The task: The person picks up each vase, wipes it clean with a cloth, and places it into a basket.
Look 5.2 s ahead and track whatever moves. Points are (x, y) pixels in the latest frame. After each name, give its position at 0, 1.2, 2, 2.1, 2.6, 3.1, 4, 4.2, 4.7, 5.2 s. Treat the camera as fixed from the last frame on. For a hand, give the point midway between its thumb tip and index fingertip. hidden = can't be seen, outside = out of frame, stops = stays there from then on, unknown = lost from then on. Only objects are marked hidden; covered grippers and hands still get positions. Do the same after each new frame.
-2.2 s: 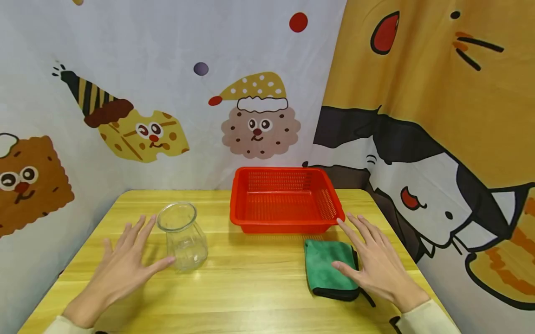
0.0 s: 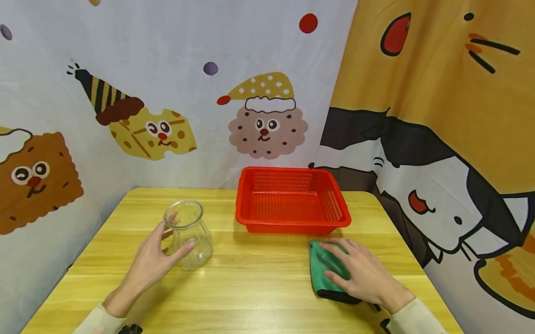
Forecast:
clear glass vase: (190, 237) (190, 235) (191, 236) (193, 236) (202, 238) (208, 241) (220, 243) (222, 244) (232, 248) (241, 250)
green cloth with black edge: (335, 271) (335, 271) (335, 270) (335, 270) (334, 268) (331, 266) (331, 262) (330, 261) (318, 260) (302, 263)
left hand: (184, 229) (188, 230) (190, 231) (192, 232) (202, 234) (207, 237) (220, 240) (222, 241) (233, 245) (242, 245)
right hand: (322, 260) (322, 267) (322, 270) (322, 270) (324, 270) (326, 269) (330, 260) (329, 258) (316, 256) (299, 256)

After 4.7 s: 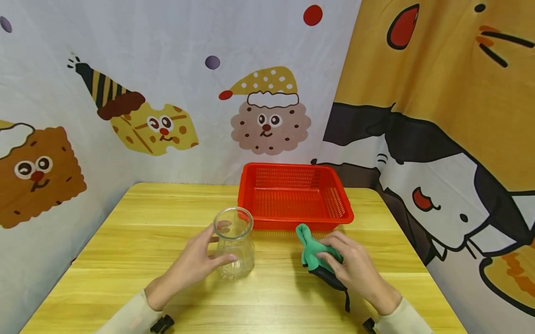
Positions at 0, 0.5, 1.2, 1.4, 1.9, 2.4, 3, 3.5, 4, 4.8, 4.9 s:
clear glass vase: (234, 244) (243, 247) (250, 248) stops
green cloth with black edge: (320, 257) (305, 260) (289, 257) (285, 254) (279, 252) (274, 252) (275, 254) (276, 259) (276, 262) (278, 273) (278, 273)
left hand: (235, 242) (243, 241) (251, 244) (252, 243) (252, 240) stops
right hand: (319, 253) (301, 253) (285, 248) (282, 245) (277, 242) (273, 245) (273, 253) (274, 258) (275, 264) (274, 274) (274, 274)

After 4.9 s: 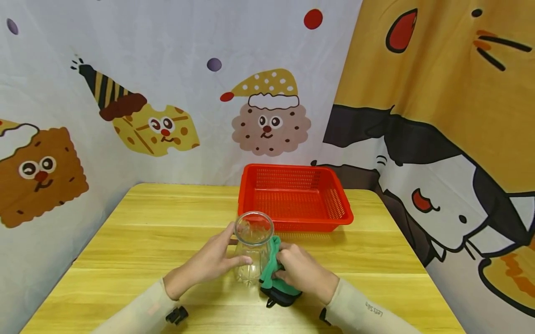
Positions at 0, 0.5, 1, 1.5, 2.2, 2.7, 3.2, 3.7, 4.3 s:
green cloth with black edge: (278, 273) (278, 273) (278, 273) (277, 271) (274, 263) (272, 258) (272, 251) stops
right hand: (274, 274) (274, 273) (274, 273) (273, 270) (271, 261) (270, 255) (273, 248) (277, 245) (277, 244)

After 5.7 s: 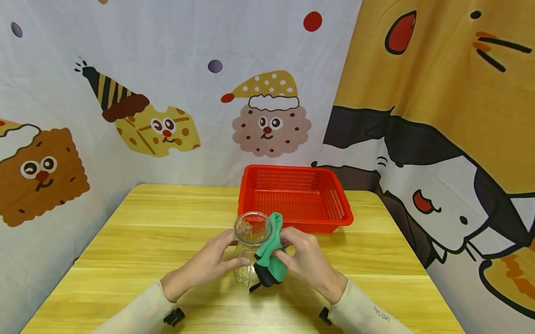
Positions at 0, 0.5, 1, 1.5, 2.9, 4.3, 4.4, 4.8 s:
green cloth with black edge: (272, 251) (272, 255) (274, 260) (275, 266) (277, 271) (273, 261) (273, 259) (271, 254)
right hand: (272, 247) (274, 256) (278, 263) (276, 268) (276, 272) (274, 262) (274, 261) (275, 255)

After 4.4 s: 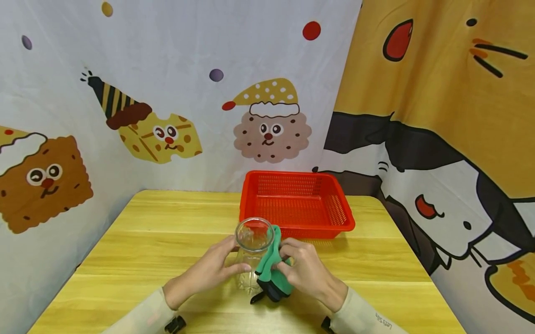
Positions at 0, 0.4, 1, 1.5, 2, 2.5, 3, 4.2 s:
green cloth with black edge: (274, 264) (272, 259) (273, 254) (272, 254) (272, 256) (273, 261) (274, 264) (278, 277)
right hand: (275, 266) (276, 260) (279, 254) (274, 250) (274, 253) (275, 259) (277, 266) (275, 278)

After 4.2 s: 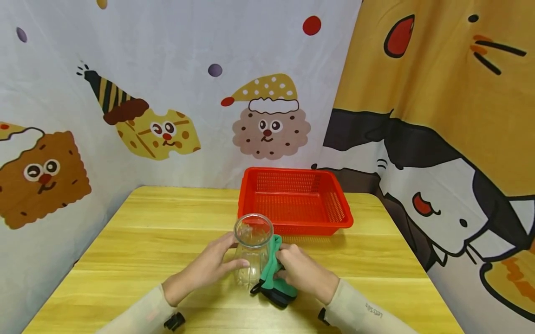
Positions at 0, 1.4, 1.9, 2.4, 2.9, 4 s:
green cloth with black edge: (276, 274) (276, 272) (275, 267) (272, 259) (271, 253) (285, 247)
right hand: (273, 274) (275, 267) (273, 264) (272, 257) (275, 249) (291, 245)

